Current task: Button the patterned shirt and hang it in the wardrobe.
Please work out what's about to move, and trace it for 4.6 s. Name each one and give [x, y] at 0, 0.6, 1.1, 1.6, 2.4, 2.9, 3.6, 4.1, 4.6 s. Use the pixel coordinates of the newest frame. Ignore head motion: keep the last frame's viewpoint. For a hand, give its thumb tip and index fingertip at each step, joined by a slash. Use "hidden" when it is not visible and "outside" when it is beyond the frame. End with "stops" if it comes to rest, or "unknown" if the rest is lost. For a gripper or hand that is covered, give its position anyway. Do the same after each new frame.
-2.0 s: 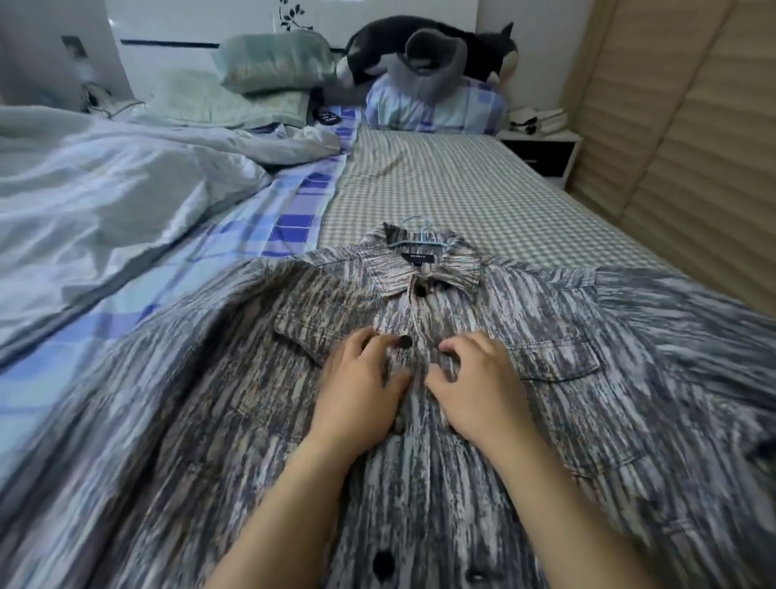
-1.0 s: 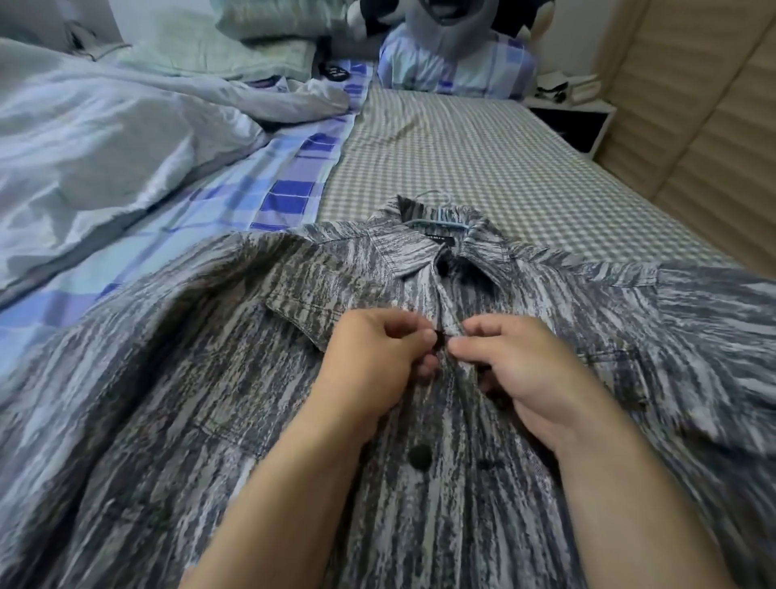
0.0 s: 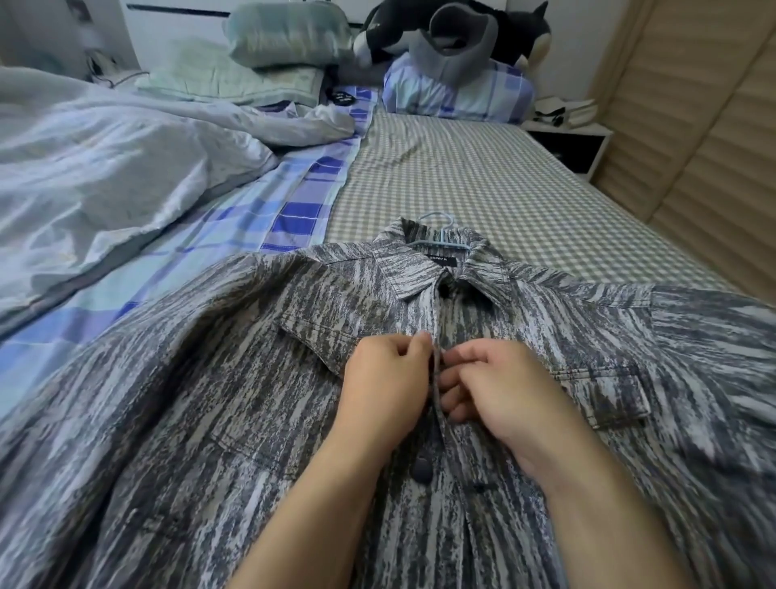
grey patterned shirt: [446, 437] [447, 441] [448, 444] [443, 439] [458, 442] [446, 428] [436, 423] [440, 425] [448, 409]
left hand: [429, 332]/[427, 379] [424, 338]/[415, 345] [429, 371]/[424, 358] [417, 381]/[410, 366] [422, 359]/[414, 358] [394, 309]/[405, 285] [414, 263]/[412, 263] [418, 340]/[431, 306] [417, 387]/[413, 327]
right hand: [467, 376]/[439, 365] [477, 344]/[454, 341] [453, 348]/[423, 339] [462, 338]/[430, 341] [443, 364]/[472, 380] [456, 293]/[450, 290] [465, 313]/[421, 286] [520, 269]/[534, 265] [540, 275]/[528, 261]

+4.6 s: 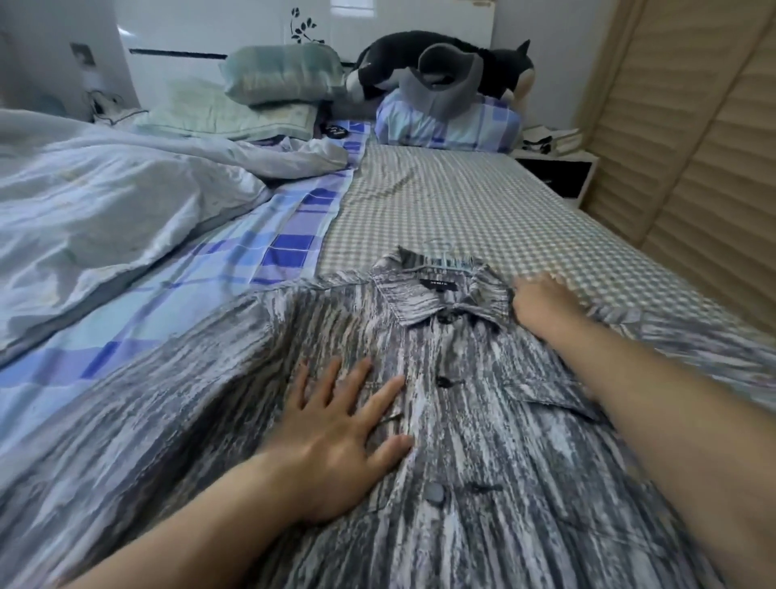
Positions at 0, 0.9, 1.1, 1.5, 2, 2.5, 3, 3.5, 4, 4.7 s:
grey patterned shirt: [446, 449] outside [509, 547] [490, 486] [482, 490] [485, 493] [487, 500] [475, 486] [489, 500] [484, 506]
left hand: [411, 431]/[406, 365] [523, 426]/[531, 401] [589, 439]/[598, 419] [544, 370]/[548, 384] [561, 401]/[559, 406] [574, 398]/[572, 409] [593, 445]/[589, 425] [620, 449]/[603, 437] [586, 433]/[591, 418] [581, 431]/[581, 419]
right hand: [536, 304]/[523, 289] [630, 476]/[603, 426] [610, 464]/[593, 425] [607, 436]/[598, 414] [592, 418]/[587, 414] [608, 421]/[602, 366] [607, 427]/[586, 402] [651, 424]/[630, 396] [596, 439]/[583, 410] [584, 439]/[575, 410]

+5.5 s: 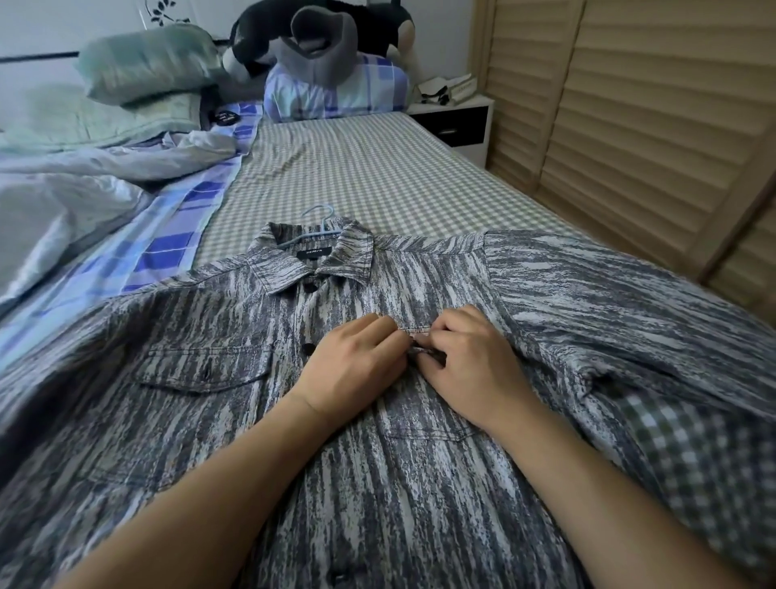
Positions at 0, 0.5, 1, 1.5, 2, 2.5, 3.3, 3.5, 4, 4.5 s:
grey patterned shirt: [346, 431] [344, 432] [346, 425] [322, 472] [303, 463] [271, 471] [256, 476] [276, 480] [300, 431] [300, 425]
left hand: [400, 339]/[390, 350] [402, 345]/[388, 353] [400, 346]/[415, 339] [291, 419]/[299, 386] outside/[33, 412] outside outside [125, 413]/[143, 394] [184, 389]/[180, 365] [199, 378]/[202, 367]
right hand: [416, 350]/[426, 347] [417, 351]/[412, 336] [420, 346]/[418, 340] [422, 369]/[407, 357] [413, 398]/[412, 400] [253, 409]/[256, 365] [250, 407]/[255, 372] [198, 405]/[209, 359] [214, 344]/[226, 357] [196, 340]/[205, 340]

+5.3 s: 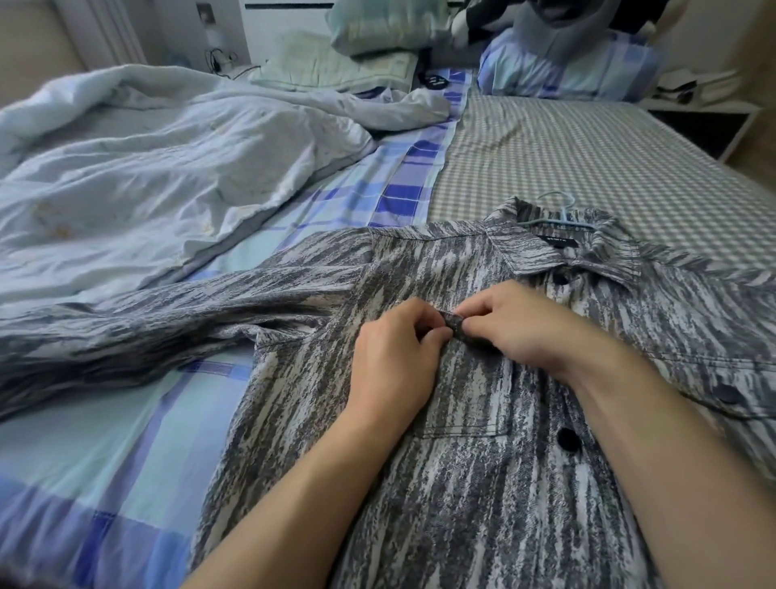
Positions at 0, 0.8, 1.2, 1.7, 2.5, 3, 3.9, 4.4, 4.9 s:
grey patterned shirt: [552, 431] [559, 437] [549, 436] [544, 448] [537, 454] [533, 450] [552, 445] [558, 434] [557, 433]
left hand: [445, 325]/[440, 323] [438, 329]/[442, 319] [449, 337]/[449, 319] [431, 326]/[425, 324] [419, 328]/[422, 329] [412, 354]/[448, 342] [417, 353]/[451, 336] [410, 358]/[436, 334] [414, 352]/[439, 337]
right hand: [466, 330]/[452, 348] [460, 328]/[451, 316] [454, 332]/[457, 328] [453, 338]/[459, 328] [452, 340]/[463, 344] [437, 340]/[456, 339] [459, 338]/[461, 345] [455, 322]/[450, 337] [437, 356]/[455, 349]

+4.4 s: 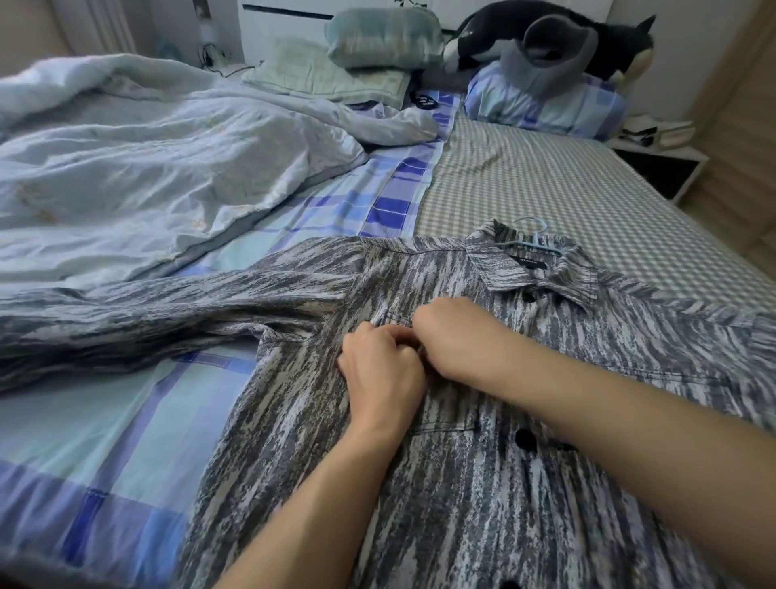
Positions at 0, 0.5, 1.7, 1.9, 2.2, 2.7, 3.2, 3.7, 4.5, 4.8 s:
grey patterned shirt: [521, 431] [520, 431] [502, 464] [502, 464] [525, 459] [551, 484] [517, 475] [527, 434] [535, 450] [543, 459]
left hand: [395, 359]/[419, 339] [398, 354]/[422, 342] outside outside outside outside [288, 389]/[305, 349] outside outside outside
right hand: [437, 329]/[433, 342] [419, 359]/[436, 353] [316, 426]/[340, 377] [319, 422]/[344, 374] [320, 425]/[340, 377] outside outside/[677, 481] [725, 562]/[702, 548] [701, 531]/[725, 535] outside

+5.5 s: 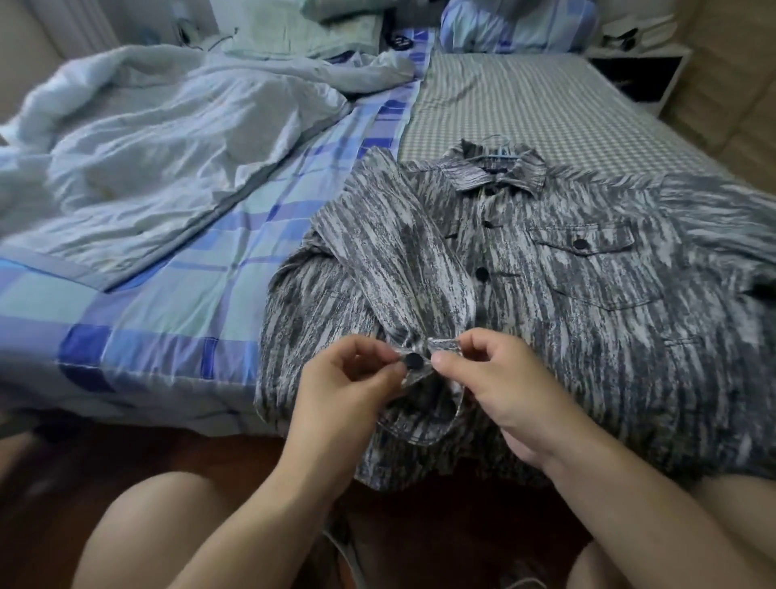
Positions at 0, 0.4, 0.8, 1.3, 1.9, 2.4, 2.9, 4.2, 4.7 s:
grey patterned shirt: [497, 298] [497, 297] [495, 296] [494, 299] [495, 298] [494, 298] [495, 298] [500, 302] [449, 327]
left hand: [403, 369]/[396, 362] [412, 380]/[399, 368] [406, 377]/[398, 367] [419, 379]/[401, 376] [413, 388]/[390, 373] [408, 373]/[391, 369] [401, 379]/[376, 372] [387, 405]/[388, 375] [149, 312]/[140, 338]
right hand: [428, 354]/[444, 372] [431, 352]/[434, 374] [438, 363]/[443, 378] [439, 378]/[437, 379] [426, 381]/[411, 364] [426, 385]/[419, 366] [421, 379]/[416, 367] [511, 388]/[502, 373] [446, 300]/[442, 281]

